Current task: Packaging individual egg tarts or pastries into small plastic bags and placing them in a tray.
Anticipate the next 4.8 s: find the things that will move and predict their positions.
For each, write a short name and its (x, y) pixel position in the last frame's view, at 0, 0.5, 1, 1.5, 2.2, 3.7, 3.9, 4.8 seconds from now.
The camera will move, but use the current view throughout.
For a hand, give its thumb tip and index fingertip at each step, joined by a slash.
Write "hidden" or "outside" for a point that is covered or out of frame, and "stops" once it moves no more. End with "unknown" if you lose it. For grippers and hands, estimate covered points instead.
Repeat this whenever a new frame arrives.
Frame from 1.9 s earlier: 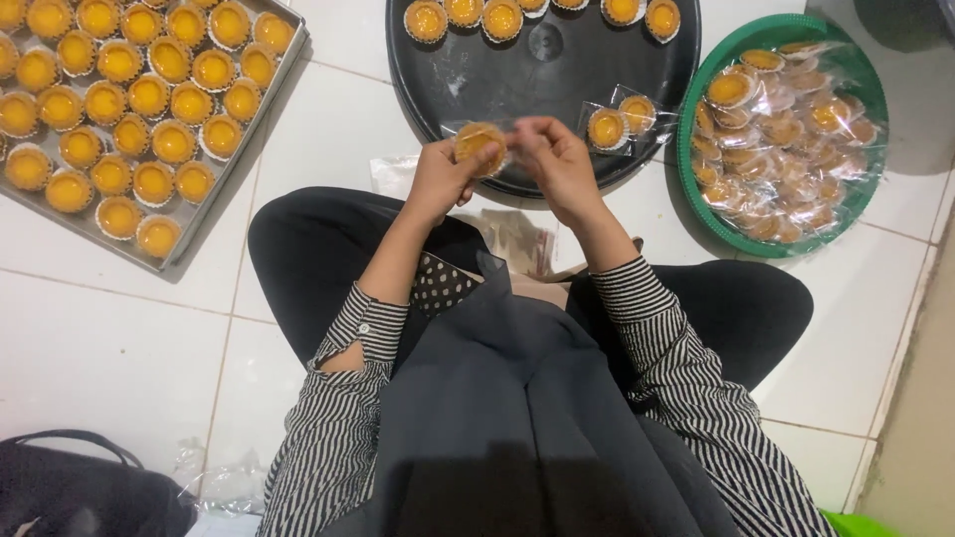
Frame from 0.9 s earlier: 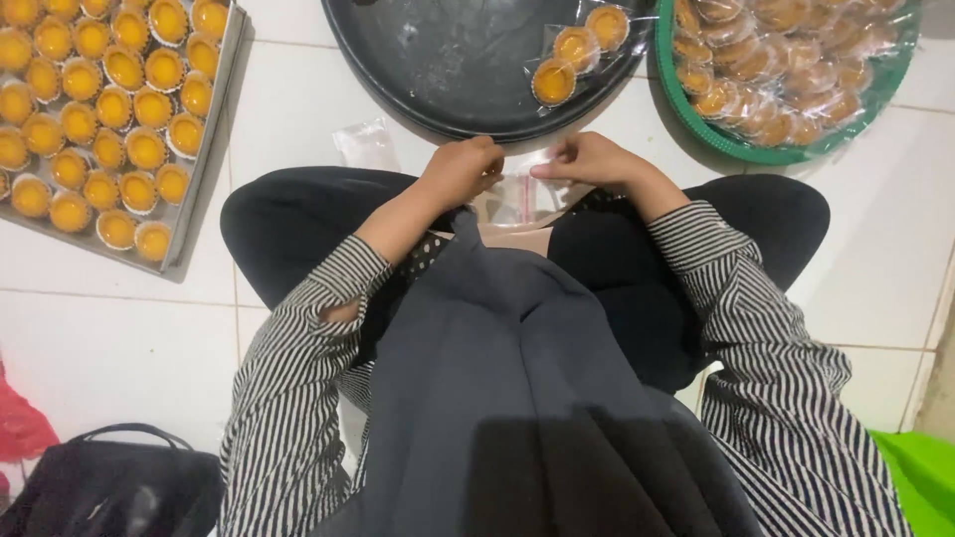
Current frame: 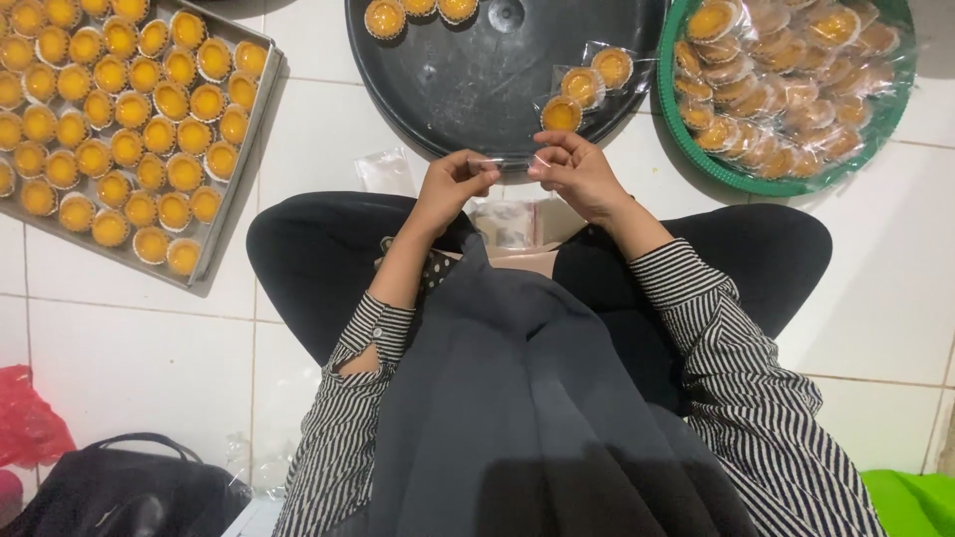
egg tart: (457, 6) (457, 6) (457, 6) (455, 6) (454, 7) (492, 129) (527, 130) (529, 128)
small clear plastic bag: (512, 166) (509, 164) (509, 165) (496, 165) (412, 95) (499, 132) (532, 129) hidden
left hand: (501, 174)/(497, 168) (500, 171)/(493, 169) (500, 172)/(495, 169) (497, 168)/(489, 165) (383, 94)/(388, 114) (472, 148)/(472, 168) (488, 218)/(487, 204) (495, 179)/(487, 174)
right hand: (530, 172)/(534, 140) (524, 172)/(521, 168) (514, 182)/(516, 167) (511, 161)/(504, 161) (444, 22)/outside (520, 98)/(515, 109) (560, 99)/(560, 105) (530, 180)/(537, 174)

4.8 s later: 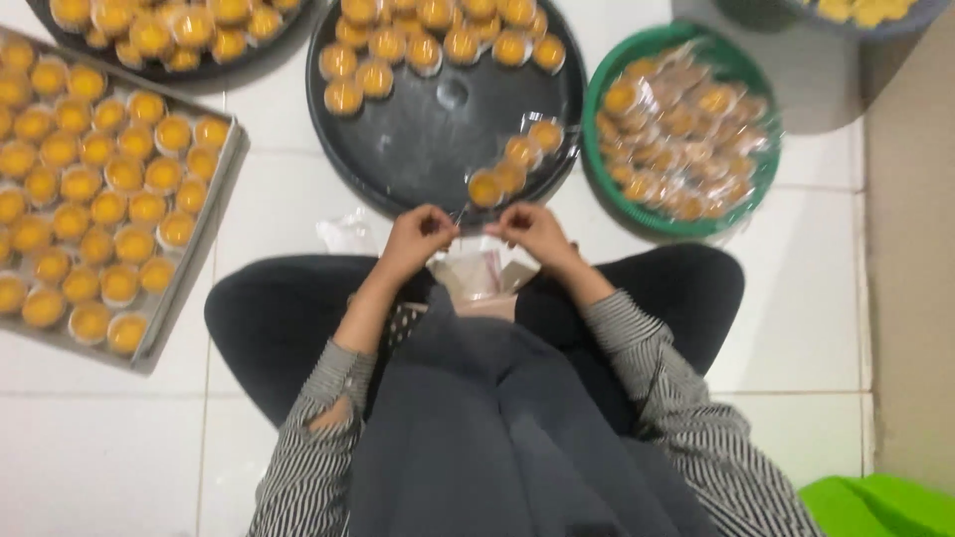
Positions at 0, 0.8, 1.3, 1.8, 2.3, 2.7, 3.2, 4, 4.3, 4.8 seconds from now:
egg tart: (549, 54) (549, 54) (549, 54) (549, 54) (545, 53) (522, 94) (483, 166) (453, 194) (447, 203) (494, 149)
small clear plastic bag: (475, 239) (469, 228) (470, 230) (473, 210) (440, 164) (444, 157) (446, 175) (449, 191) (445, 198) (495, 147)
left hand: (459, 231)/(452, 228) (465, 234)/(458, 217) (465, 233)/(457, 231) (458, 216)/(454, 210) (420, 174)/(417, 178) (424, 170)/(413, 183) (425, 183)/(425, 188) (440, 194)/(441, 193) (442, 184)/(446, 195) (454, 267)/(450, 249)
right hand: (491, 231)/(497, 225) (482, 221)/(480, 218) (474, 233)/(470, 226) (490, 181)/(480, 195) (535, 77)/(551, 24) (504, 106)/(513, 88) (505, 155)/(483, 144) (467, 179)/(458, 167) (449, 179)/(448, 182) (524, 131)/(523, 134)

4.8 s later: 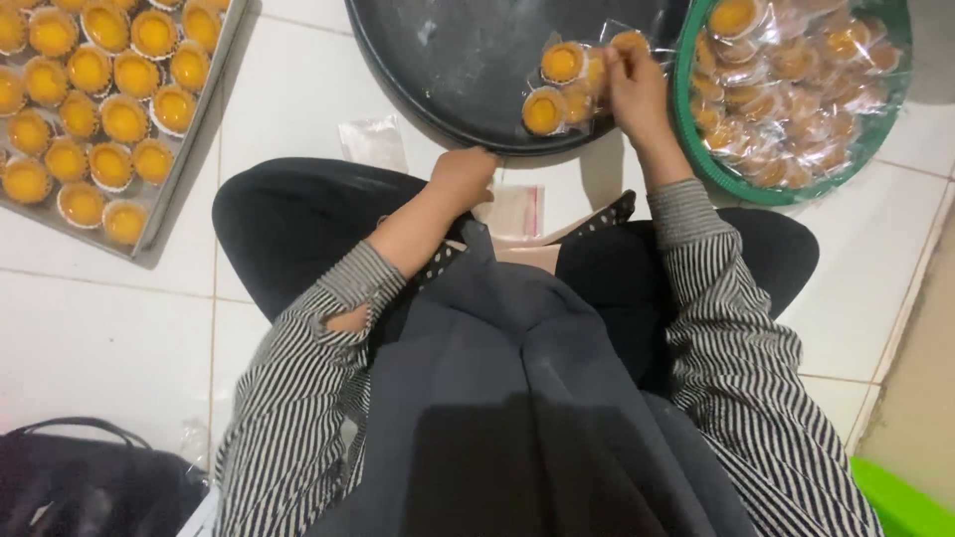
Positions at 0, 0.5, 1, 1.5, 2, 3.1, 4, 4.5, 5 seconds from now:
egg tart: hidden hidden hidden hidden hidden hidden outside outside (508, 59)
small clear plastic bag: hidden (523, 209) (531, 193) (526, 197) (534, 189) (514, 147) (479, 58) (484, 55) (482, 71)
left hand: (490, 200)/(487, 178) (488, 188)/(493, 179) (504, 177)/(505, 176) (506, 183)/(503, 184) (510, 186)/(510, 185) (509, 130)/(502, 138) (444, 51)/(448, 65) (464, 48)/(466, 56) (480, 64)/(481, 83)
right hand: (610, 47)/(605, 49) (541, 191)/(557, 187) (562, 171)/(568, 168) (553, 172)/(551, 176) (545, 189)/(560, 162) (525, 137)/(532, 133) outside (550, 20)/outside (544, 63)/(525, 38)

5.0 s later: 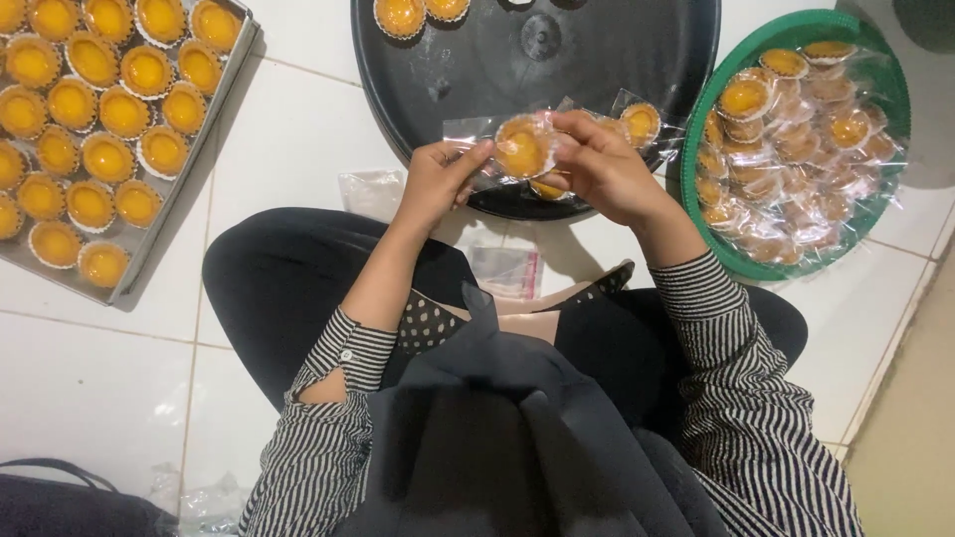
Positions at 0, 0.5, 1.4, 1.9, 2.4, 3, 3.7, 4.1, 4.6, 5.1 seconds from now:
egg tart: (522, 148) (495, 153) (492, 194) (522, 161) (520, 151) stops
small clear plastic bag: (492, 148) (495, 155) (494, 194) (527, 166) hidden hidden hidden hidden hidden hidden
small clear plastic bag: hidden hidden hidden hidden (523, 261) (529, 250) (535, 248) (531, 226) (533, 223) (535, 218)
left hand: (492, 143)/(491, 157) (492, 143)/(497, 157) (479, 149)/(525, 151) (493, 245)/(482, 239) (499, 252)/(509, 225) (508, 250)/(512, 238) (521, 238)/(516, 230) (518, 217)/(508, 210) (524, 216)/(512, 212) (524, 211)/(507, 220)
right hand: (557, 149)/(539, 118) (542, 133)/(514, 133) (519, 168)/(504, 167) (573, 164)/(565, 175) (534, 238)/(543, 233) (558, 234)/(556, 229) (554, 232)/(554, 225) (554, 215)/(546, 209) (553, 215)/(548, 206) (548, 219)/(548, 216)

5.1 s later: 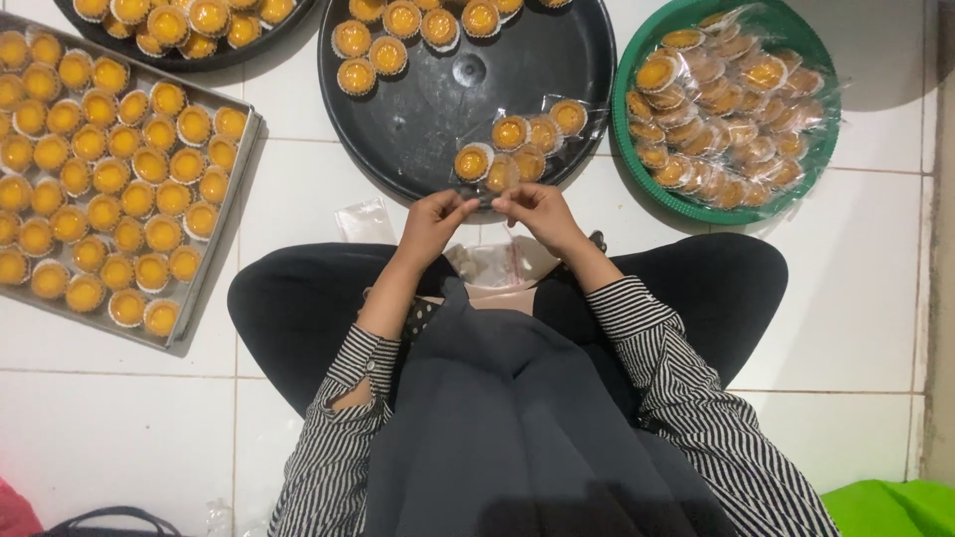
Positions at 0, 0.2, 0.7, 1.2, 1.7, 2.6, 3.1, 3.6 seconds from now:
egg tart: (388, 55) (388, 55) (388, 55) (388, 55) (385, 57) (425, 141) (420, 153) (403, 165)
small clear plastic bag: (486, 206) (488, 213) (489, 206) (420, 155) (355, 122) (401, 156) (405, 158) (413, 165)
left hand: (476, 203)/(466, 215) (480, 208)/(473, 207) (488, 205)/(479, 202) (384, 157)/(388, 172) (336, 122)/(342, 125) (392, 144)/(396, 165) (387, 149)/(394, 157) (389, 149)/(406, 157)
right hand: (494, 202)/(496, 201) (495, 200)/(497, 200) (497, 196)/(495, 194) (450, 109)/(448, 106) (383, 73)/(398, 22) (453, 130)/(435, 111) (449, 142)/(438, 123) (427, 147)/(428, 137)

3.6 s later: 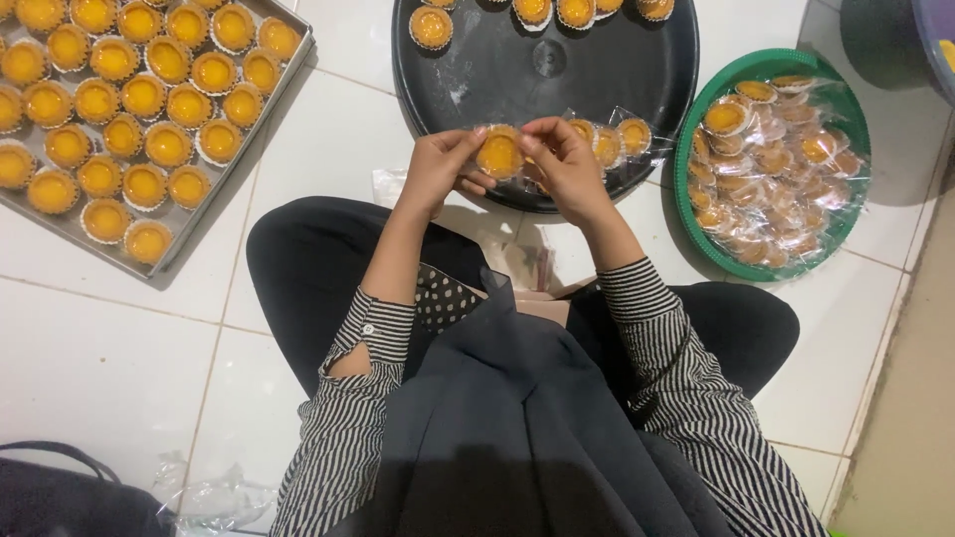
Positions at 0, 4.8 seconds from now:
egg tart: (500, 152) (522, 156)
left hand: (486, 129)/(491, 141) (515, 178)/(501, 187)
right hand: (524, 138)/(523, 126) (759, 96)/(764, 96)

